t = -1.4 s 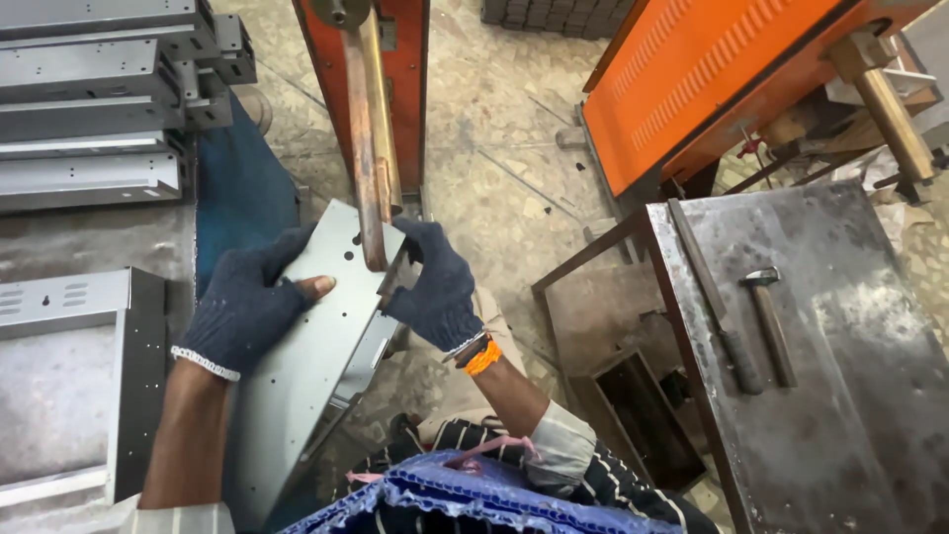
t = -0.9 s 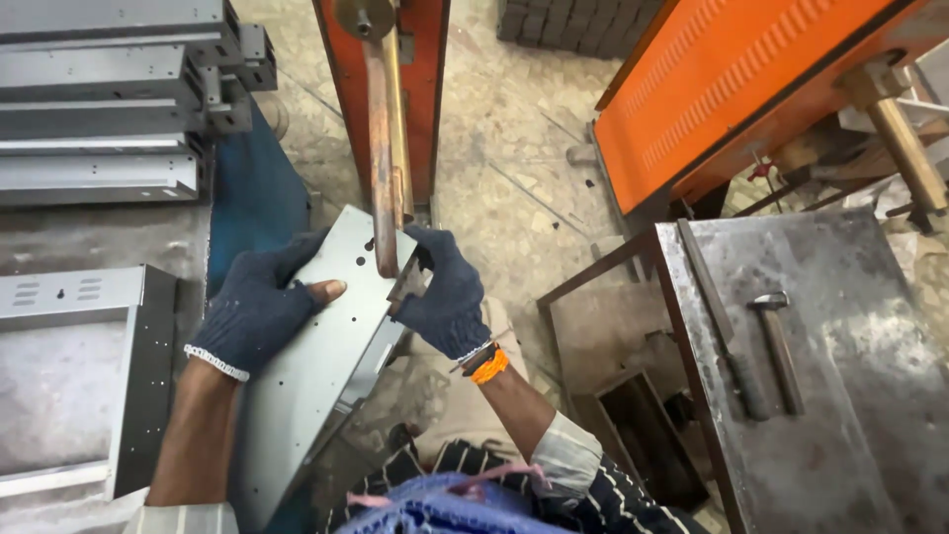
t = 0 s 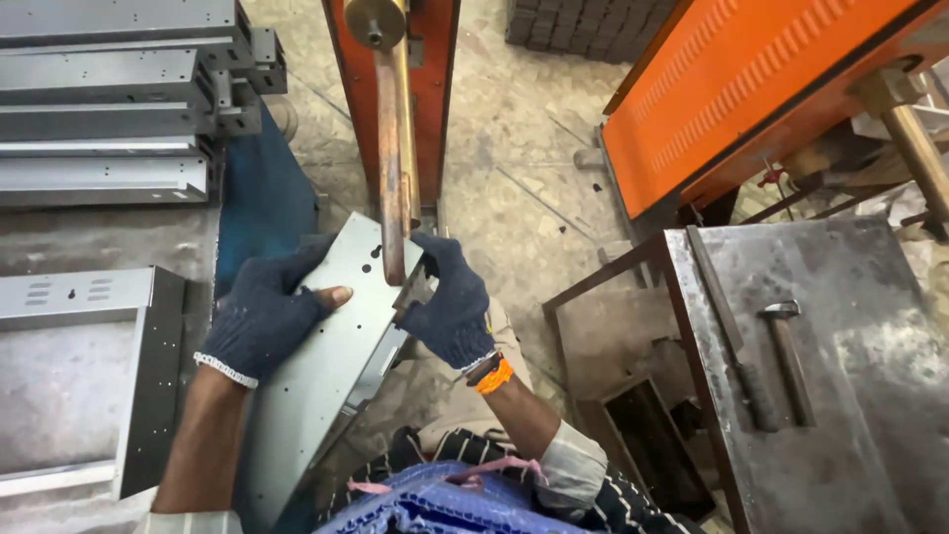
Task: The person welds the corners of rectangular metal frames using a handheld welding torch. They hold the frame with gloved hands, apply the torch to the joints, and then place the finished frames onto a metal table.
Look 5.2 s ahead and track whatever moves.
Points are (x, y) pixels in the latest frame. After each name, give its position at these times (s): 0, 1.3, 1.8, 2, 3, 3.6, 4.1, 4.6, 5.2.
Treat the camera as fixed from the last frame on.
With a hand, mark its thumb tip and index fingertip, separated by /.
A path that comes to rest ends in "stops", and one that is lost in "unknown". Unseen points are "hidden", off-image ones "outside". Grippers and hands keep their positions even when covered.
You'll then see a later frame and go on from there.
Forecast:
grey rectangular sheet-metal frame: (326, 366) (325, 381) (328, 388) (332, 386) (330, 382) (267, 377) (230, 365) (268, 395) (421, 508)
small metal angle piece: (411, 286) (413, 292) (412, 293) (414, 289) (419, 280) hidden hidden (429, 314) (447, 315)
left hand: (347, 290)/(335, 239) (349, 295)/(339, 246) (346, 302)/(333, 249) (349, 304)/(341, 252) (356, 279)/(337, 239) (335, 249)/(306, 226) (329, 250)/(307, 223) (314, 250)/(309, 262) (443, 329)/(431, 298)
right hand: (385, 304)/(417, 236) (385, 303)/(419, 241) (383, 311)/(418, 242) (400, 308)/(418, 266) (398, 294)/(423, 227) (385, 324)/(412, 250) (387, 334)/(409, 269) (413, 305)/(418, 277) (532, 314)/(532, 299)

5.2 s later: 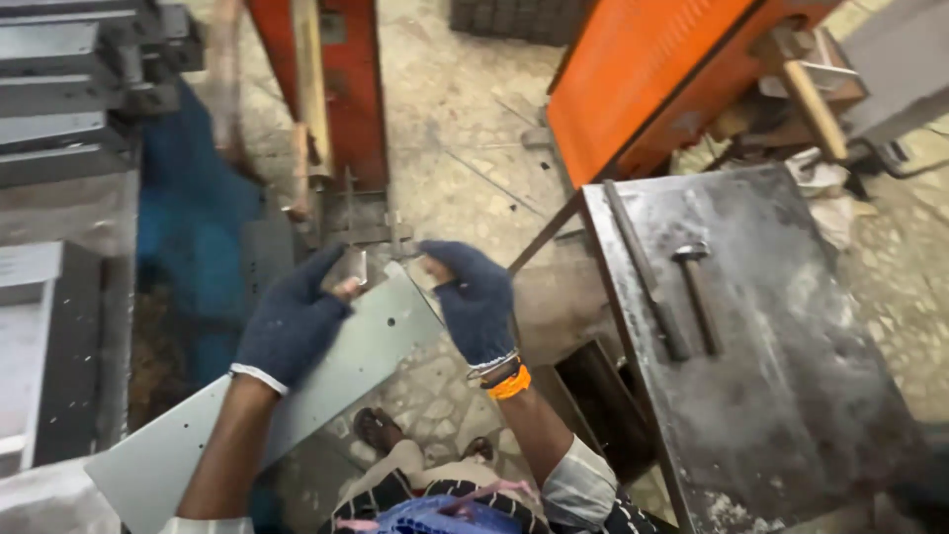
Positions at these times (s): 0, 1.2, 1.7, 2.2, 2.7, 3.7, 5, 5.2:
grey rectangular sheet-metal frame: (282, 393) (404, 386) (619, 383) (866, 336) (910, 306) (808, 214) stops
grey rectangular sheet-metal frame: (45, 356) (45, 356) (45, 356) (45, 356) (45, 356) (45, 356) (10, 374) (87, 375)
small metal angle piece: (360, 268) (168, 262) (401, 263) hidden hidden hidden hidden hidden
left hand: (355, 280)/(346, 254) (209, 271)/(225, 280) (396, 265)/(399, 270) (568, 251)/(574, 258) (619, 274)/(623, 284) (280, 338)/(294, 359) (212, 358)/(192, 351) (320, 348)/(298, 340)
right hand: (434, 257)/(434, 245) (436, 352)/(468, 326) (581, 352)/(633, 352) (815, 255)/(875, 279) (867, 239)/(891, 220) (364, 313)/(362, 288) (388, 357)/(388, 345) (399, 355)/(400, 340)

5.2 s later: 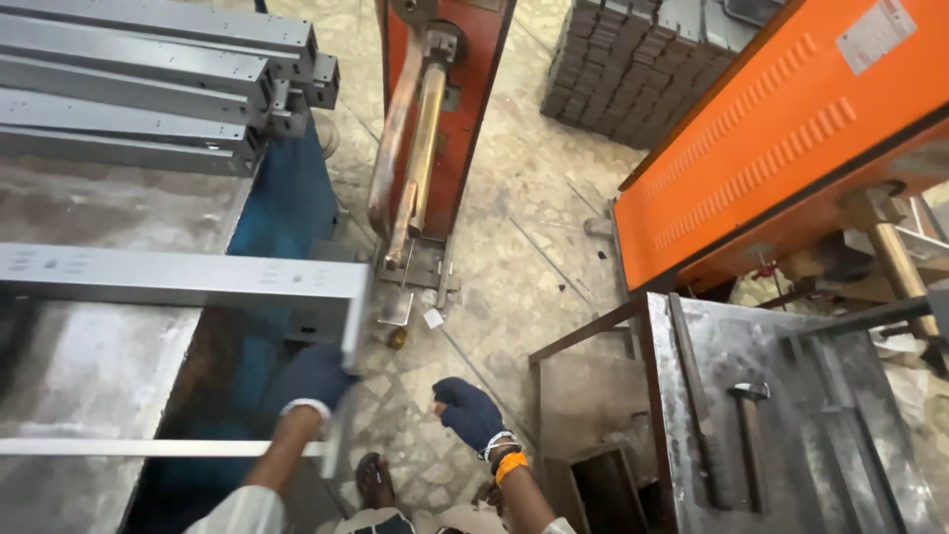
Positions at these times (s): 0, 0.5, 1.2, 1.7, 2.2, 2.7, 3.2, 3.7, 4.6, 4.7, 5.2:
grey rectangular sheet-metal frame: (178, 356) (500, 417) (577, 491) (428, 416) (429, 356) (423, 343) (404, 332) (390, 321) (381, 324) (381, 317) (378, 306)
small metal angle piece: hidden hidden hidden (338, 317) (367, 282) (366, 284) (359, 281) (356, 267) (348, 235) stops
left hand: (362, 379)/(343, 364) (547, 378)/(534, 373) (403, 410)/(403, 400) (374, 329)/(351, 271) (396, 310)/(383, 254) (396, 305)/(383, 257) (393, 300)/(372, 244) (332, 268)/(308, 210) (355, 236)/(353, 231) (352, 240)/(350, 232) (361, 238)/(357, 219)
right hand: (434, 406)/(437, 391) (556, 359)/(526, 344) (526, 398)/(492, 384) (446, 323)/(428, 323) (454, 300)/(437, 305) (446, 298)/(441, 291) (398, 351)/(438, 259) (415, 348)/(438, 257) stops

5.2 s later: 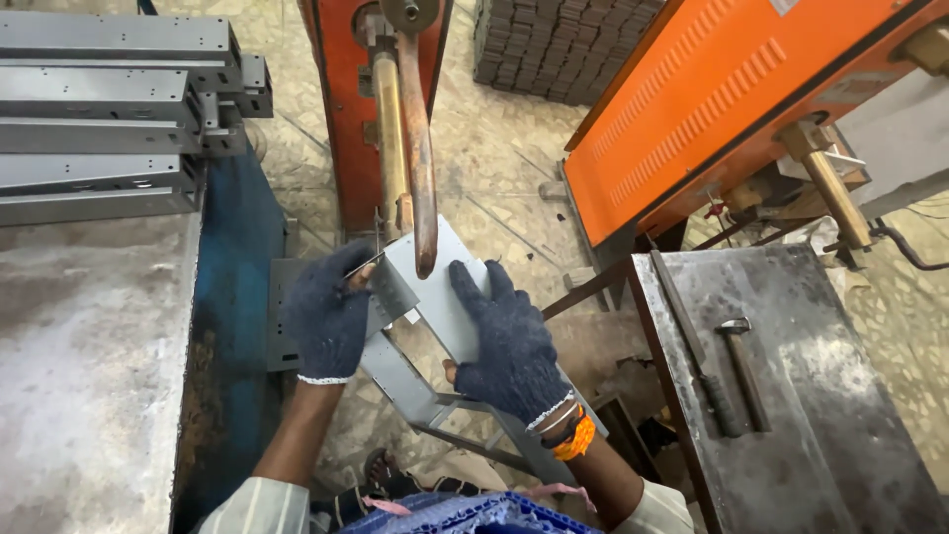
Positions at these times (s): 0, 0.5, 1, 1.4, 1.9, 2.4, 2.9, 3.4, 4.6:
grey rectangular sheet-metal frame: (460, 359) (461, 361) (463, 366) (467, 372) (494, 376) (499, 370) (500, 361) stops
small metal angle piece: (365, 264) (382, 250) hidden hidden hidden hidden hidden hidden hidden
left hand: (372, 266)/(364, 247) (384, 249)/(386, 221) (386, 255)/(379, 228) (390, 251)/(388, 239) (444, 331)/(398, 263) (432, 286)/(379, 260) (437, 288)/(390, 262) (421, 285)/(387, 265) (445, 295)/(392, 264)
right hand: (451, 370)/(458, 265) (451, 372)/(459, 265) (450, 376)/(456, 268) (441, 377)/(458, 266) (460, 378)/(462, 277) (465, 375)/(460, 270) (465, 372)/(460, 272) (470, 372)/(461, 274) (449, 358)/(454, 261)

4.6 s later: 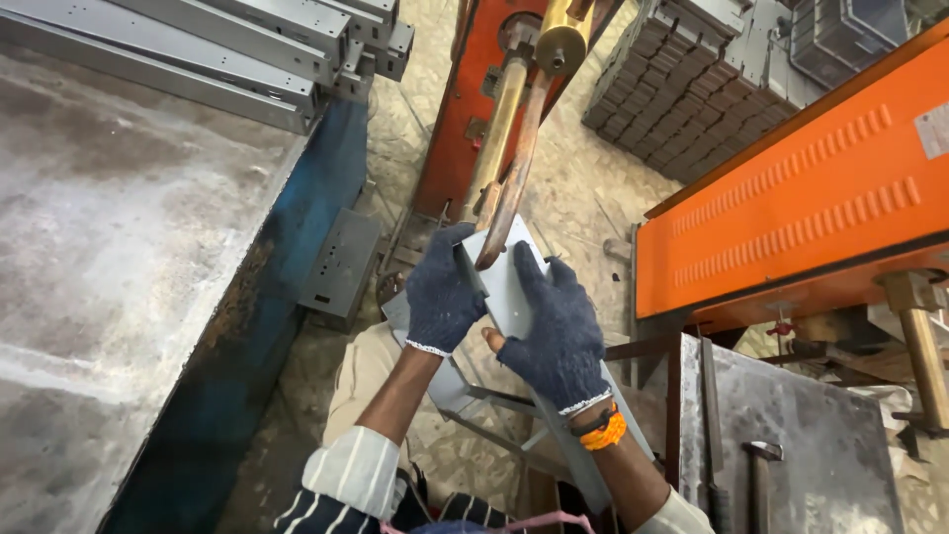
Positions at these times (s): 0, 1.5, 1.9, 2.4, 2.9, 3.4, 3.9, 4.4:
grey rectangular sheet-metal frame: (526, 356) (536, 349) (537, 347) (537, 343) (539, 342) (532, 345) (528, 347) (560, 344)
left hand: (503, 279)/(469, 230) (477, 264)/(468, 228) (480, 269)/(472, 228) (486, 275)/(470, 232) (483, 278)/(463, 235) (475, 255)/(464, 221) (492, 263)/(467, 218) (510, 307)/(468, 246)
right hand: (486, 336)/(528, 248) (494, 333)/(527, 245) (491, 327)/(529, 246) (497, 333)/(528, 243) (499, 328)/(531, 241) (489, 330)/(532, 241) (484, 324)/(532, 242) (513, 336)/(531, 258)

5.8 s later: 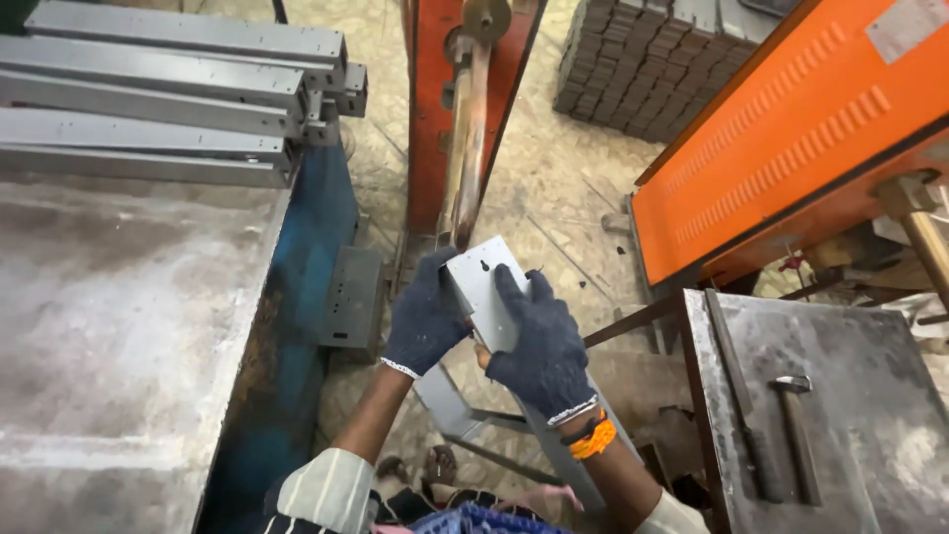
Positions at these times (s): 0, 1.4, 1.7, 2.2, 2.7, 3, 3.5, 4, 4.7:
grey rectangular sheet-metal frame: (512, 371) (534, 436) (546, 432) (522, 378) (449, 372) (395, 331) (448, 365) (469, 405) (451, 454)
small metal angle piece: hidden hidden (369, 338) (400, 335) hidden hidden hidden hidden (475, 340)
left hand: (483, 312)/(450, 252) (433, 369)/(457, 325) (344, 330)/(352, 334) (377, 318)/(386, 339) (534, 329)/(515, 343) (552, 341)/(535, 347) (337, 279)/(332, 298) (364, 287)/(369, 310) (450, 329)/(457, 341)
right hand: (484, 354)/(502, 267) (480, 414)/(542, 329) (500, 431)/(546, 321) (640, 452)/(708, 310) (567, 413)/(593, 352) (509, 403)/(512, 388) (558, 402)/(591, 404) (583, 424)/(599, 419) (562, 412)/(551, 369)

